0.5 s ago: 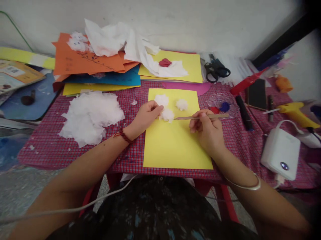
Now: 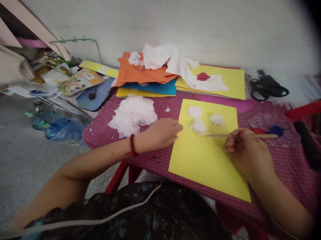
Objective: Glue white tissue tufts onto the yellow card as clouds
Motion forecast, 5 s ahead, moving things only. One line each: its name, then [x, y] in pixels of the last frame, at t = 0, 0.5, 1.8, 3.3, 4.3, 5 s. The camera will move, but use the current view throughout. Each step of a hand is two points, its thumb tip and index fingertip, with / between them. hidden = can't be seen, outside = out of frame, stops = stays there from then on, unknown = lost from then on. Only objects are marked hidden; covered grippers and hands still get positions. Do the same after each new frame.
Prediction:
thin wooden stick: [241, 136] [240, 136] [242, 137] [234, 138] [237, 137] [221, 146]
small white tissue piece: hidden hidden [158, 118] [183, 120] [201, 127] [199, 127]
left hand: [176, 136]/[177, 135] [157, 121]/[156, 116] [157, 121]/[161, 119] [182, 118]/[181, 115] [195, 129]/[195, 130] [192, 124]/[194, 126]
right hand: [238, 130]/[235, 135] [235, 130]/[233, 135] [236, 131]/[233, 135] [229, 133]/[227, 139] [233, 132]/[227, 135] [216, 146]/[209, 144]

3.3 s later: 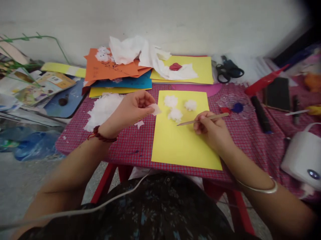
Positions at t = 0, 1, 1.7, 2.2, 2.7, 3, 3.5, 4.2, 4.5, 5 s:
thin wooden stick: [203, 119] [205, 117] [194, 128] [190, 134] [202, 121] [203, 120] [203, 117] [204, 116] [205, 118] [200, 120]
small white tissue piece: [155, 109] [177, 115] [175, 115] [177, 115] [176, 115] [176, 115] hidden hidden hidden hidden
small white tissue piece: [140, 124] [140, 124] [140, 124] [140, 124] [140, 124] [142, 122] [176, 115] stops
left hand: [155, 108]/[155, 106] [173, 118]/[172, 119] [169, 113]/[172, 115] [171, 116]/[172, 115] [147, 102]/[148, 103] [142, 125]/[139, 125] [172, 118]/[169, 119] [173, 121]/[175, 120] [174, 120]/[175, 118] [173, 113]/[172, 115]
right hand: [199, 115]/[199, 121] [201, 114]/[198, 117] [191, 129]/[184, 129] [187, 134]/[181, 133] [201, 115]/[196, 122] [200, 115]/[196, 122] [202, 111]/[197, 118] [204, 110]/[198, 116] [204, 112]/[199, 119] [195, 117]/[191, 121]

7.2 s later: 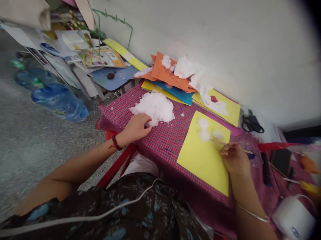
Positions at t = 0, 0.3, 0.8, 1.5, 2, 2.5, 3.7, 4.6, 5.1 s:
thin wooden stick: [231, 146] [234, 145] [235, 144] [224, 147] [224, 146] [228, 150] stops
small white tissue piece: hidden [151, 123] [148, 115] [205, 128] [203, 137] [205, 136] stops
left hand: [150, 126]/[151, 124] [149, 121]/[149, 124] [147, 115]/[151, 113] [203, 126]/[204, 122] [199, 136]/[199, 137] [200, 135]/[199, 137] [204, 122]/[205, 123] [150, 127]/[147, 126] [144, 120]/[142, 125]
right hand: [235, 144]/[232, 146] [239, 143]/[236, 145] [239, 142]/[232, 141] [222, 146]/[216, 143] [224, 145]/[218, 142] [226, 147]/[218, 146] [225, 147]/[219, 148] stops

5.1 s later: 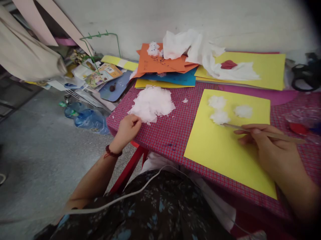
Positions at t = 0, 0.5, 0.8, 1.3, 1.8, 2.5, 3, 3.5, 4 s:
thin wooden stick: [263, 133] [264, 132] [265, 131] [278, 132] [258, 133] [246, 136] [282, 132] [272, 132] [281, 131]
small white tissue piece: [142, 120] [211, 119] [232, 124] [230, 123] [230, 119] [224, 114] stops
small white tissue piece: hidden [193, 131] [195, 130] [195, 130] [195, 130] [195, 130] [195, 130] [192, 128] [205, 117]
left hand: [141, 121]/[141, 126] [199, 119]/[195, 121] [220, 125]/[218, 123] [220, 125]/[220, 125] [221, 121]/[219, 121] [210, 114]/[212, 117] [203, 112]/[211, 113] [192, 130]/[192, 124] [206, 120]/[200, 120]
right hand: [251, 127]/[244, 130] [259, 126]/[248, 128] [261, 125]/[251, 128] [272, 124]/[261, 127] [253, 129]/[244, 133] [243, 139]/[233, 135] [280, 128]/[272, 129] [271, 128]/[260, 129] [282, 125]/[270, 128]

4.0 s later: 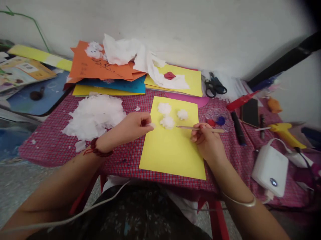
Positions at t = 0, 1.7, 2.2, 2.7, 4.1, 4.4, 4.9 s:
yellow hot glue gun: [283, 131] [286, 125] [280, 140] [271, 163] [196, 146] [195, 146] [197, 144]
small white tissue piece: [151, 126] [155, 125] [149, 113] [150, 114] [153, 116] stops
left hand: [153, 128]/[148, 129] [155, 125]/[151, 127] [149, 112]/[147, 115] [151, 114]/[149, 116] [152, 116]/[150, 119] stops
right hand: [200, 125]/[195, 127] [283, 130]/[284, 125] unknown

